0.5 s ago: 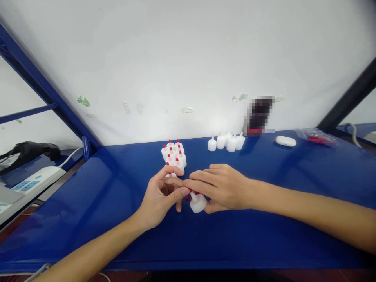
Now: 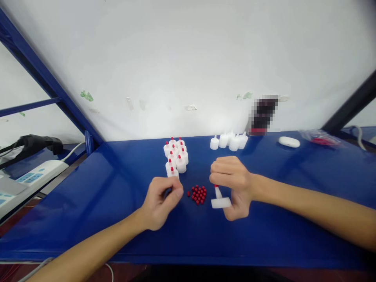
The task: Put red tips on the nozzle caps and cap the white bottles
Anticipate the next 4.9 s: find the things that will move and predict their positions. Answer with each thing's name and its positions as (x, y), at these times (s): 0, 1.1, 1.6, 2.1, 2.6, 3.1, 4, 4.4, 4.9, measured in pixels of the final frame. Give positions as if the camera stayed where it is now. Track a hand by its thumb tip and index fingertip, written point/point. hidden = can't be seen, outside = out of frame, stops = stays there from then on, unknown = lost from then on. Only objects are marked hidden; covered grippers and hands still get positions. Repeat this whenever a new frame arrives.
white nozzle cap: (221, 202) (202, 169) (196, 170) (184, 175) hidden hidden (185, 173) stops
white nozzle cap: (214, 141) (214, 141) (214, 141) (214, 141) (214, 141) (216, 138) (206, 155) (197, 163) (197, 163)
small red tip: (216, 186) (196, 162) (195, 164) (184, 170) stops
left hand: (182, 189)/(178, 201) (192, 208)/(187, 217) (192, 203)/(186, 212) (192, 195)/(187, 203) (190, 190)/(199, 186) (189, 186)/(197, 177) (188, 199)/(183, 201) stops
right hand: (222, 200)/(224, 194) (205, 171)/(198, 167) (205, 171)/(199, 171) (206, 174)/(187, 171) (218, 151)/(214, 135) (219, 149)/(215, 133) (216, 149)/(210, 137) (211, 163)/(199, 155) (209, 166)/(196, 158)

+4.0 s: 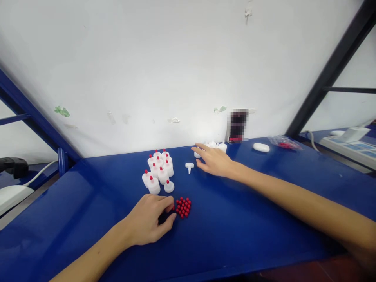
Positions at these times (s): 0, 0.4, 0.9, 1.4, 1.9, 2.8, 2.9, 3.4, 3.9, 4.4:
white nozzle cap: (189, 166) (181, 174) (181, 174) (185, 176) (189, 179) (185, 179) (182, 188) (179, 208) (184, 211) (183, 207)
small red tip: hidden hidden hidden hidden hidden hidden hidden (169, 200) (168, 209) (167, 207)
left hand: (172, 214)/(166, 217) (173, 216)/(166, 218) (173, 214)/(166, 219) (173, 210)/(167, 216) (177, 210)/(173, 210) (176, 207)/(175, 209) (175, 206)/(175, 208) (167, 203)/(170, 204) (165, 210)/(167, 215) (162, 206)/(166, 211)
right hand: (198, 159)/(192, 148) (195, 173)/(183, 166) (191, 177)/(180, 170) (191, 183)/(188, 183) (191, 179)/(183, 179) (188, 179)/(184, 179) (185, 186)/(181, 184) (185, 204)/(175, 215) (188, 213)/(177, 216) (183, 208)/(176, 209)

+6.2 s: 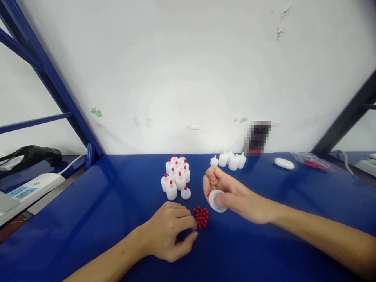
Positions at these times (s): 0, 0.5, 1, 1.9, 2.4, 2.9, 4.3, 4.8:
white nozzle cap: (217, 201) (201, 194) (195, 181) (187, 196) (187, 194) stops
white nozzle cap: (214, 161) (214, 161) (214, 161) (214, 161) (214, 159) (214, 158) (208, 184) (201, 210)
small red tip: (209, 197) hidden hidden (187, 191) (187, 189) stops
left hand: (194, 232)/(195, 236) (181, 209)/(181, 217) (177, 202)/(177, 211) (98, 130)/(115, 141) (264, 271)/(239, 258) (192, 238)/(187, 246) (194, 209)/(195, 211) (191, 197)/(191, 200)
right hand: (212, 196)/(218, 187) (199, 194)/(199, 193) (196, 182)/(190, 180) (195, 208)/(184, 196) (212, 178)/(206, 167) (211, 170)/(209, 160) (210, 185)/(206, 189) (207, 210)/(197, 215)

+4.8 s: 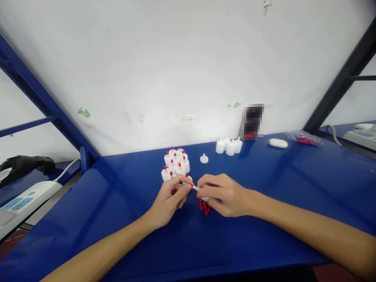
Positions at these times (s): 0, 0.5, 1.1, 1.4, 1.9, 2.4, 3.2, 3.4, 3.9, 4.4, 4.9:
white nozzle cap: (203, 195) (204, 191) (200, 203) (200, 200) (199, 200) (204, 203) (206, 213) (203, 211) (203, 219) (205, 223) (202, 223)
small red tip: (192, 186) (191, 184) (192, 184) (192, 185) (194, 187) (197, 192) (203, 198) (200, 196) (199, 203) (201, 206) (198, 208)
left hand: (192, 184)/(192, 187) (190, 181)/(192, 185) (190, 182)/(193, 186) (191, 183)/(193, 186) (193, 185)/(194, 188) (194, 187)/(196, 197) (210, 220)/(205, 223) (208, 217)/(203, 224) (209, 228)/(200, 238) (209, 228)/(201, 243) (207, 229)/(200, 236)
right hand: (209, 194)/(199, 200) (211, 189)/(198, 195) (207, 197)/(202, 201) (206, 194)/(203, 196) (204, 195)/(203, 200) (208, 200)/(195, 191) (208, 210)/(207, 204) (204, 211)/(200, 198) (203, 223)/(195, 199) (199, 228)/(204, 211) (198, 225)/(198, 210)

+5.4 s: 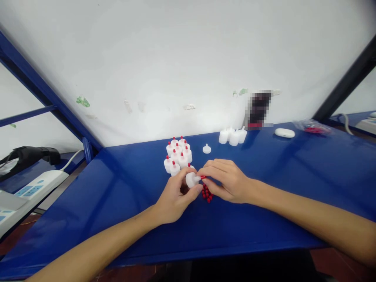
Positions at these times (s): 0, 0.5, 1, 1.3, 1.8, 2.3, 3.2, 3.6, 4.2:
white nozzle cap: (192, 179) (188, 164) stops
white nozzle cap: (206, 150) (206, 150) (206, 150) (205, 149) (209, 154) (206, 179) (201, 185) (201, 189) (204, 193)
small red tip: (203, 177) (195, 169) (189, 161) stops
small red tip: hidden hidden hidden hidden (199, 184) (194, 178) (192, 174) (195, 176) (203, 179)
left hand: (203, 184)/(199, 179) (199, 196)/(198, 197) (197, 192)/(205, 180) (197, 193)/(206, 182) (198, 188)/(200, 188) (194, 171)/(192, 184) (189, 171)/(192, 176) (192, 173)/(196, 179) (209, 202)/(213, 198)
right hand: (206, 180)/(199, 179) (191, 159)/(198, 164) (210, 149)/(214, 155) (213, 159)/(206, 151) (215, 161)/(207, 154) (211, 177)/(205, 179) (206, 182)/(202, 185) (206, 186)/(190, 175) (202, 195)/(205, 185)

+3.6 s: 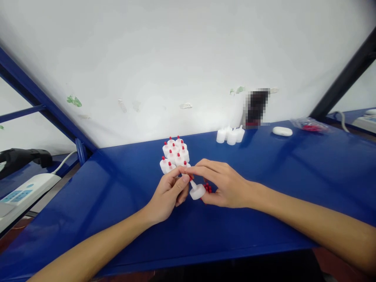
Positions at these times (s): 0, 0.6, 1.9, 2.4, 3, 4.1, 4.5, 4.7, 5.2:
white nozzle cap: (197, 191) (201, 196) (188, 197) (187, 190) (180, 178) stops
white nozzle cap: (231, 136) (231, 136) (231, 136) (235, 136) (234, 136) (214, 174) (214, 175) (214, 170) (214, 168)
small red tip: (191, 178) (199, 181) (195, 194) (187, 183) (179, 174) stops
left hand: (188, 174)/(192, 180) (206, 205)/(211, 200) (191, 203)/(200, 191) (187, 193)/(188, 189) (184, 181)/(186, 177) (190, 217)/(179, 215) (191, 213)/(182, 209) (191, 213)/(181, 209) (197, 203)/(179, 202)
right hand: (203, 188)/(186, 176) (199, 198)/(202, 187) (233, 131)/(232, 133) (232, 136)/(229, 130) (231, 139)/(228, 131) (209, 183)/(204, 186) (209, 184)/(203, 186) (209, 178)/(205, 179) (206, 176)/(204, 176)

